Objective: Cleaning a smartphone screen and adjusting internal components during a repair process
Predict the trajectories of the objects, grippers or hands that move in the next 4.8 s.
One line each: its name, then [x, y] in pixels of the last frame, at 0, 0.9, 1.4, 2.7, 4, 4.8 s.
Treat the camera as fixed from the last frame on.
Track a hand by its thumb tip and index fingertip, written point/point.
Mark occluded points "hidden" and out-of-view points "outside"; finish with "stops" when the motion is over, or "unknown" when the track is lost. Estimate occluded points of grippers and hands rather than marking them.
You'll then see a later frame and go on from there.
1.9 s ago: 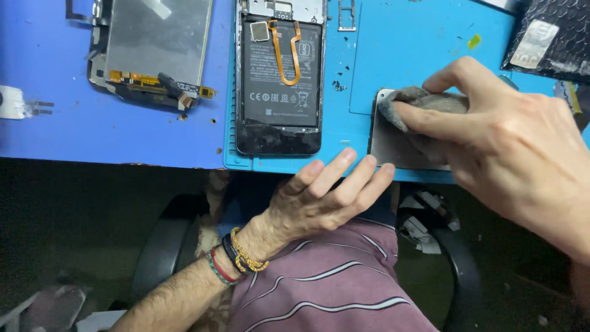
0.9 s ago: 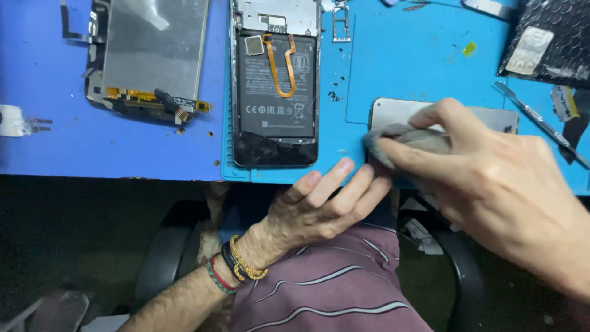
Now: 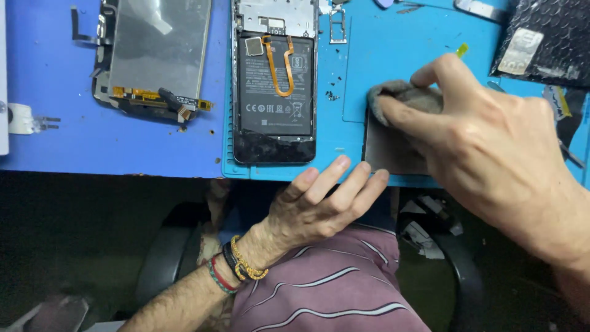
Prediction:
grey cleaning cloth: [407, 104] [404, 105] [396, 99] [406, 127] [480, 120] [445, 133]
left hand: [372, 187]/[387, 173] [371, 187]/[388, 173] [371, 185]/[387, 170] [371, 186]/[387, 172] [396, 199]/[406, 186] [379, 83]/[372, 91]
right hand: [433, 133]/[389, 105] [422, 133]/[380, 111] [419, 129]/[378, 102] [436, 141]/[380, 111] [501, 131]/[455, 120] [459, 152]/[427, 131]

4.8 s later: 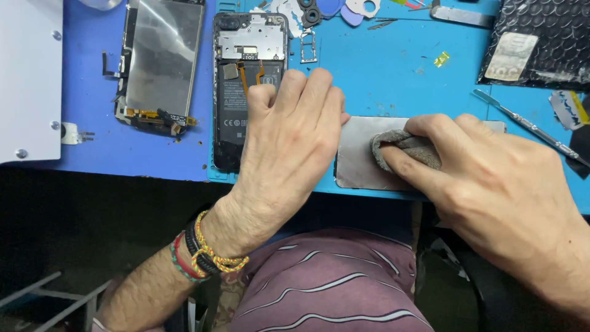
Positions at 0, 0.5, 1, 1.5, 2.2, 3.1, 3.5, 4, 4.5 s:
grey cleaning cloth: [407, 152] [410, 145] [495, 222] [367, 182] [374, 195] [376, 200] [371, 193] [375, 191] [372, 203]
left hand: [338, 106]/[326, 113] [227, 215]/[224, 223] [230, 233]/[225, 221] [312, 153]/[340, 129] [325, 163]/[331, 136] [316, 157]/[327, 132] [314, 158]/[328, 134] [314, 159]/[326, 133] [319, 158]/[333, 130]
right hand: [423, 172]/[388, 150] [436, 161]/[386, 146] [484, 237]/[464, 223] [387, 203]/[348, 181] [396, 207]/[355, 199] [396, 217]/[353, 189] [395, 216]/[343, 177] [377, 218]/[345, 177] [390, 227]/[345, 181]

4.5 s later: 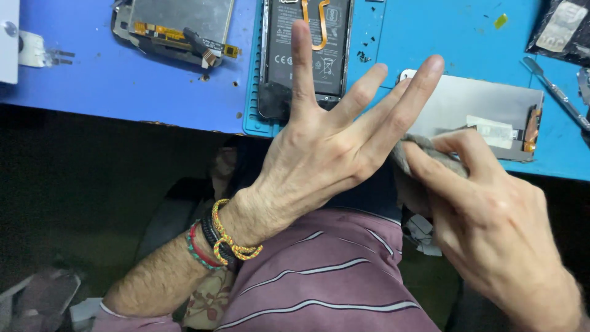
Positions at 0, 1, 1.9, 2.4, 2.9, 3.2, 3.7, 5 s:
grey cleaning cloth: [427, 162] [426, 140] [426, 167] [427, 156] [468, 164] [463, 158] [452, 149] [447, 112]
left hand: [398, 104]/[432, 68] [400, 99]/[427, 66] [404, 103]/[430, 67] [405, 102]/[431, 67] [409, 102]/[436, 69] [413, 103]/[429, 89] [408, 105]/[421, 92] [401, 107]/[409, 98]
right hand: [443, 187]/[399, 139] [429, 160]/[399, 123] [445, 184]/[409, 149] [463, 186]/[411, 157] [492, 193]/[437, 160] [488, 191]/[438, 157] [474, 162]/[431, 138] [472, 131]/[457, 152]

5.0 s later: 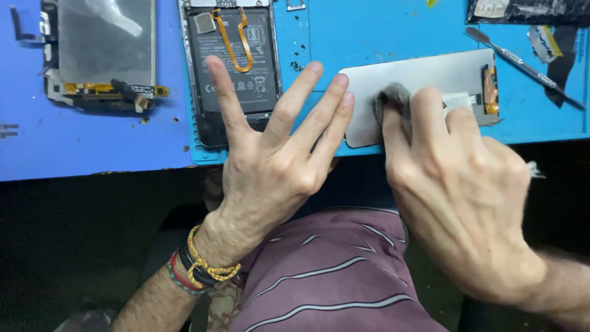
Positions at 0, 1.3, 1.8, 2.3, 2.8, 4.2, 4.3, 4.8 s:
grey cleaning cloth: [395, 106] [482, 167] [444, 143] [442, 144] [452, 143] [426, 147] [435, 149] [415, 153]
right hand: [422, 121]/[412, 144] [494, 197]/[470, 155] [475, 160]/[429, 140] [478, 168]/[427, 142] [480, 164]/[425, 146] [466, 173]/[407, 150] [465, 177]/[409, 153] [450, 177]/[396, 150]

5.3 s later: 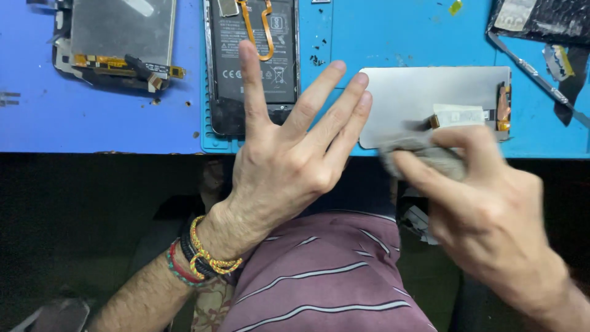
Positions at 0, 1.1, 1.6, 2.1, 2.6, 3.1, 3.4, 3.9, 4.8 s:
grey cleaning cloth: [423, 157] [437, 146] [467, 168] [446, 154] [461, 168] [523, 183] [544, 165] [520, 144] [502, 146]
left hand: [360, 109]/[368, 99] [363, 112]/[369, 100] [353, 111]/[369, 97] [353, 120]/[367, 98] [357, 115]/[369, 98] [401, 125]/[382, 92] [438, 177]/[438, 139] [419, 144]/[429, 142] [417, 145]/[428, 143]
right hand: [459, 189]/[410, 154] [451, 167]/[409, 140] [493, 198]/[446, 158] [457, 157]/[429, 137] [467, 177]/[436, 147] [516, 198]/[498, 173] [509, 172]/[526, 152] [491, 152]/[489, 135] [513, 156]/[474, 143]

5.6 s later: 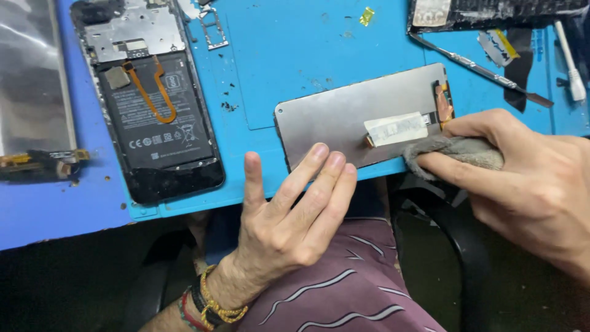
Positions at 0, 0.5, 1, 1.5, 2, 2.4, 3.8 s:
grey cleaning cloth: [452, 156] [427, 157] [416, 168] [404, 171] [405, 170] [430, 161] [486, 137]
left hand: [343, 177]/[354, 170] [349, 183]/[354, 173] [349, 182]/[353, 174] [336, 193]/[348, 177] [340, 186]/[345, 183] [339, 191]/[342, 185] [350, 191]/[352, 185]
right hand: [456, 161]/[416, 154] [417, 162]/[395, 161] [395, 175]/[405, 148] [396, 177]/[390, 167] [389, 183]/[384, 171] [422, 163]/[394, 162] [484, 145]/[448, 144]

